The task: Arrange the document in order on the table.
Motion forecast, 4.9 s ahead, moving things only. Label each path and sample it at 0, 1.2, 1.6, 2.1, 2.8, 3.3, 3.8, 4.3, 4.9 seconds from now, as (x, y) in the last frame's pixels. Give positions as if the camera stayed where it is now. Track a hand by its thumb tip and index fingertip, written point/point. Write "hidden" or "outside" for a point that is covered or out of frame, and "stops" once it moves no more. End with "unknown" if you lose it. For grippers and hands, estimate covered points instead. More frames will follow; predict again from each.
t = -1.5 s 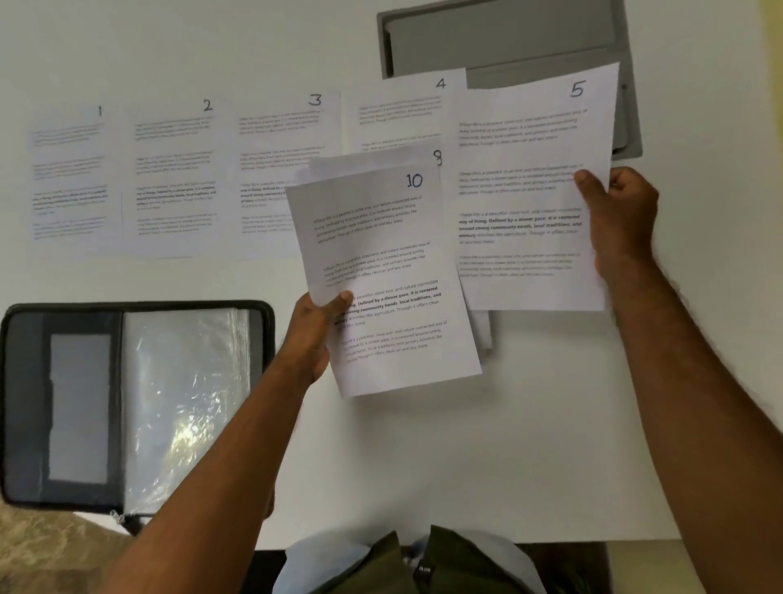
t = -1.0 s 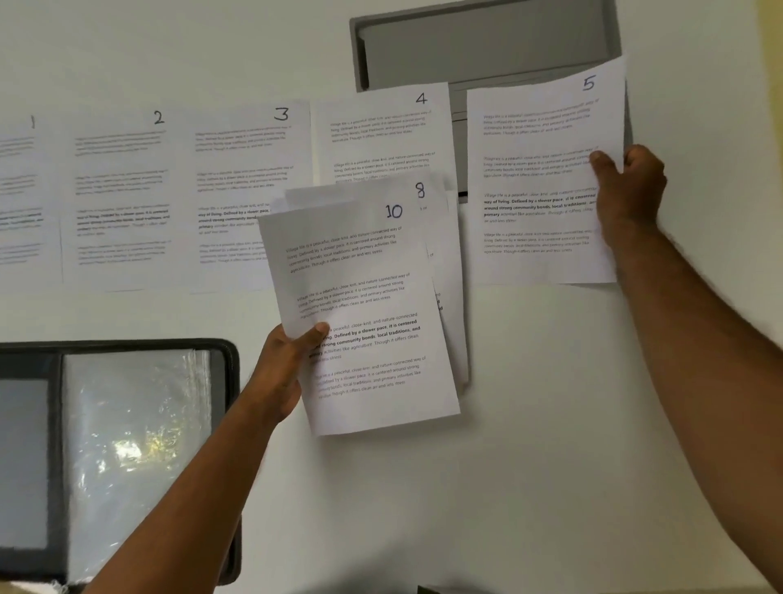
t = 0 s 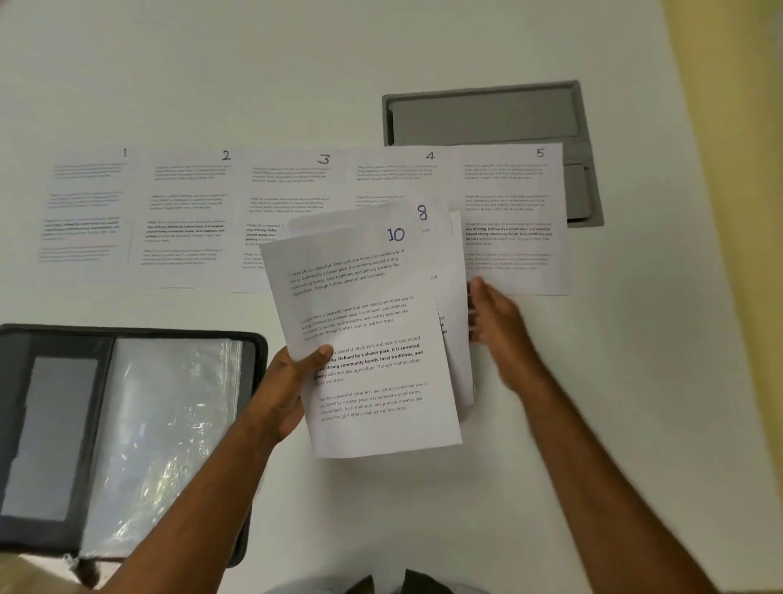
printed sheet numbered 6: hidden (229, 454) (198, 474) (443, 382) (574, 285) (615, 239) (612, 241) (632, 216) (629, 217)
printed sheet numbered 7: hidden hidden hidden hidden (505, 205) (537, 294) (532, 293) (528, 290) (477, 359)
printed sheet numbered 8: (391, 213) (33, 291) outside (287, 217) (431, 175) (455, 185) (454, 194) (450, 195) (361, 242)
printed sheet numbered 9: hidden (189, 362) (149, 364) (390, 296) (498, 298) (503, 291) (501, 288) (500, 289) (437, 347)
printed sheet numbered 10: (361, 339) (117, 466) (85, 475) (282, 392) (400, 308) (419, 298) (424, 301) (418, 305) (347, 373)
left hand: (330, 356)/(333, 337) (66, 528)/(105, 464) (55, 533)/(85, 474) (240, 435)/(248, 392) (374, 336)/(371, 314) (398, 313)/(391, 298) (403, 310)/(396, 298) (401, 313)/(392, 301) (316, 398)/(315, 372)
right hand: (470, 287)/(455, 293) (180, 534)/(198, 522) (128, 585)/(114, 559) (471, 405)/(471, 375) (655, 289)/(644, 285) (684, 238)/(681, 235) (585, 261)/(620, 246) (608, 233)/(644, 219) (497, 348)/(492, 358)

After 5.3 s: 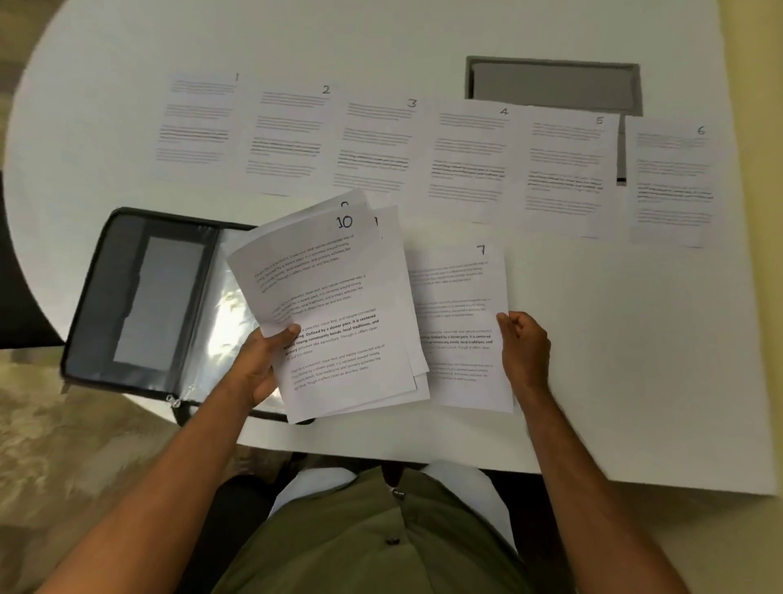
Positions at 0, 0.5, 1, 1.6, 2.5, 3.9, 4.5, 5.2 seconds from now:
printed sheet numbered 7: (459, 326) (392, 350) (385, 342) (359, 322) stops
printed sheet numbered 8: (338, 203) (249, 238) (247, 246) (262, 242) (298, 262) (450, 338) (477, 341) (480, 352)
printed sheet numbered 9: (398, 282) (326, 306) (323, 316) (337, 315) (378, 352) hidden hidden hidden
printed sheet numbered 10: (325, 312) (235, 346) (230, 351) (242, 342) (273, 360) (313, 329) (345, 314) (365, 308)
left hand: (302, 333)/(303, 317) (208, 370)/(211, 350) (198, 374)/(205, 354) (213, 366)/(219, 348) (242, 377)/(255, 360) (284, 343)/(287, 327) (319, 336)/(321, 318) (336, 333)/(338, 314)
right hand: (503, 316)/(498, 327) (410, 351)/(432, 331) (351, 357)/(373, 318) (331, 325)/(331, 322) (355, 349)/(369, 333) (500, 344)/(503, 347) (478, 369)/(511, 339) (472, 368)/(514, 345)

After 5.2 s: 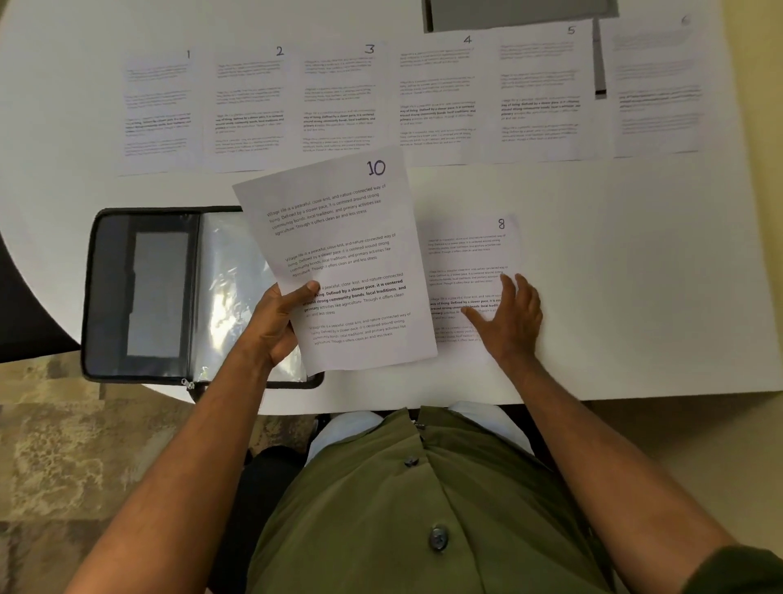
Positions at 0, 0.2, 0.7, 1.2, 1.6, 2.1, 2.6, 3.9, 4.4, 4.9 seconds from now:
printed sheet numbered 8: (471, 294) (488, 280) stops
printed sheet numbered 9: hidden hidden hidden (537, 236) (579, 244) (587, 272) (585, 278) (568, 279) stops
printed sheet numbered 10: (345, 263) (338, 269) (360, 290) (467, 238) (487, 266) (480, 264) (509, 264) (670, 272) (707, 271) (711, 269)
left hand: (319, 291)/(320, 274) (316, 291)/(323, 272) (345, 302)/(356, 284) (423, 261)/(427, 244) (447, 279)/(444, 271) (440, 277)/(435, 270) (468, 277)/(459, 270) (542, 318)/(551, 286) stops
right hand: (465, 310)/(504, 282) (448, 278)/(463, 266) (436, 301)/(424, 310) (529, 261)/(520, 258) (624, 263)/(625, 263) (637, 288)/(638, 291) (629, 291)/(644, 286) (621, 308)/(642, 279) (658, 315)/(676, 281) (655, 306)/(679, 275)

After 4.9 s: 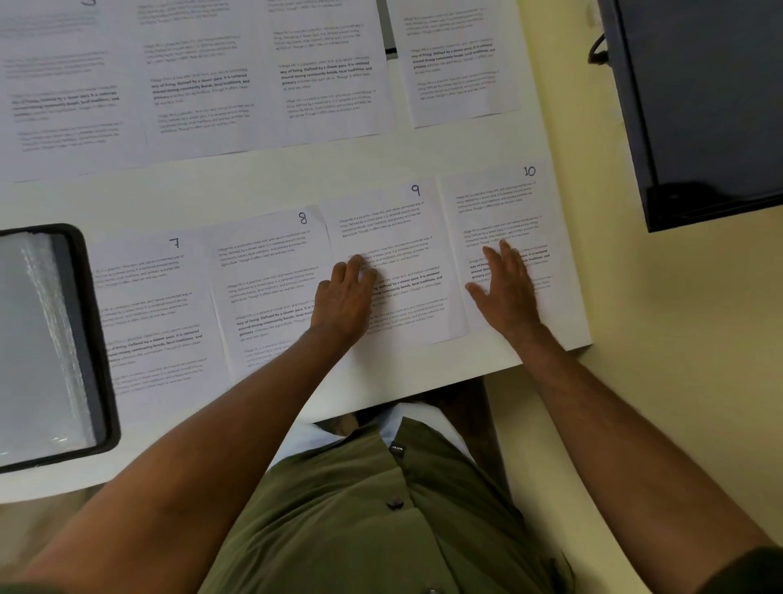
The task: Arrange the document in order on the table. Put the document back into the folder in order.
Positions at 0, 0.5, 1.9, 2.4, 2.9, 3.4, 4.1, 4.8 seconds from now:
left hand: (358, 317)/(364, 280) (249, 327)/(226, 281) outside outside outside outside outside outside
right hand: (470, 285)/(489, 250) (392, 281)/(419, 245) outside outside outside outside outside outside

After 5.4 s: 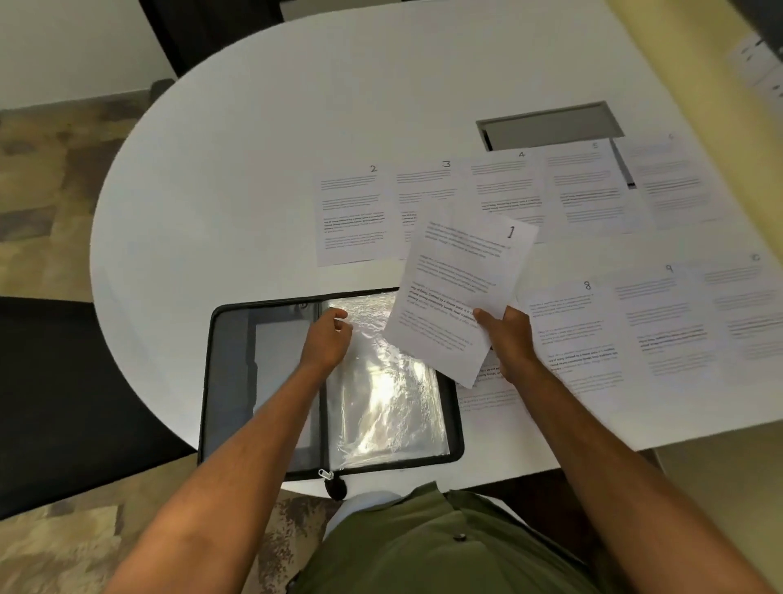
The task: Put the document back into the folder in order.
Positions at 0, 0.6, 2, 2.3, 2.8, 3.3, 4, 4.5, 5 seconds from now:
printed sheet numbered 1: (455, 291) (463, 296) (404, 214) (393, 217) (382, 230) (381, 233) (379, 238) (371, 260) (368, 275)
left hand: (347, 327)/(345, 318) (349, 341)/(354, 317) (360, 305)/(366, 305) (361, 298)/(366, 299) (364, 290)/(367, 293) (354, 293)/(353, 293) (330, 282)/(328, 286) (331, 278)/(329, 288) (329, 280)/(324, 291)
right hand: (475, 311)/(481, 300) (474, 322)/(478, 315) (411, 246)/(416, 245) (403, 251)/(406, 246) (397, 258)/(400, 251) (397, 254)/(399, 247) (396, 254)/(397, 247) (394, 270)/(392, 264) (393, 270)/(393, 267)

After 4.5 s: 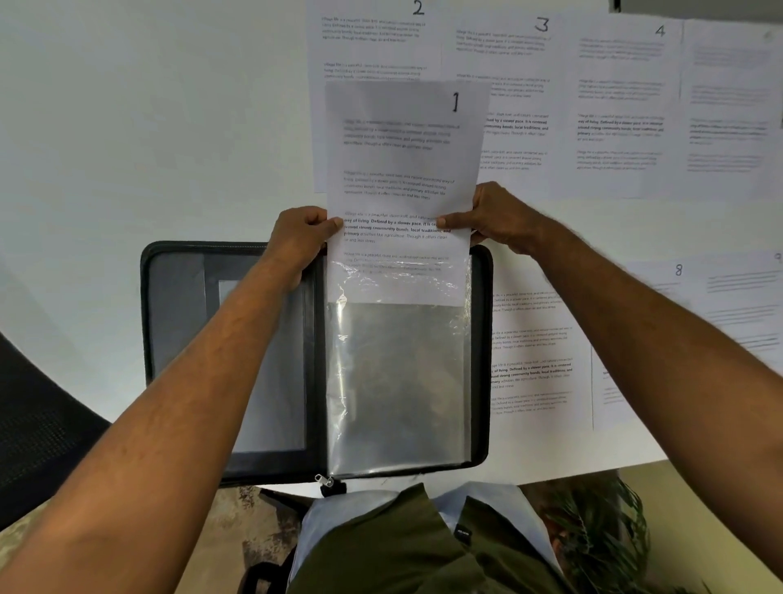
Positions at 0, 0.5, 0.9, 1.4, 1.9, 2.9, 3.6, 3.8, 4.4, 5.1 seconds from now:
printed sheet numbered 1: (401, 196) (395, 222) (395, 239) (396, 264) (395, 291) (394, 366) (394, 374) (394, 374) (394, 374) (327, 423)
clear plastic folder sleeve: (398, 365) (398, 365) (398, 365) (398, 365) (398, 365) (397, 360) (396, 365) (397, 366) (398, 376) (333, 404)
left hand: (338, 221)/(332, 235) (334, 224)/(325, 240) (335, 223)/(335, 229) (334, 228)/(323, 240) (328, 223)/(328, 210) (354, 263)/(351, 256) (354, 269)/(350, 254) (351, 281)/(345, 248) (367, 422)/(351, 375) (305, 394)/(322, 389)
right hand: (441, 225)/(435, 209) (438, 225)/(440, 221) (430, 225)/(429, 211) (432, 191)/(431, 171) (431, 216)/(414, 199) (415, 277)/(408, 279) (415, 276)/(417, 282) (418, 280)/(420, 273) (439, 380)/(445, 366) (329, 407)/(320, 395)

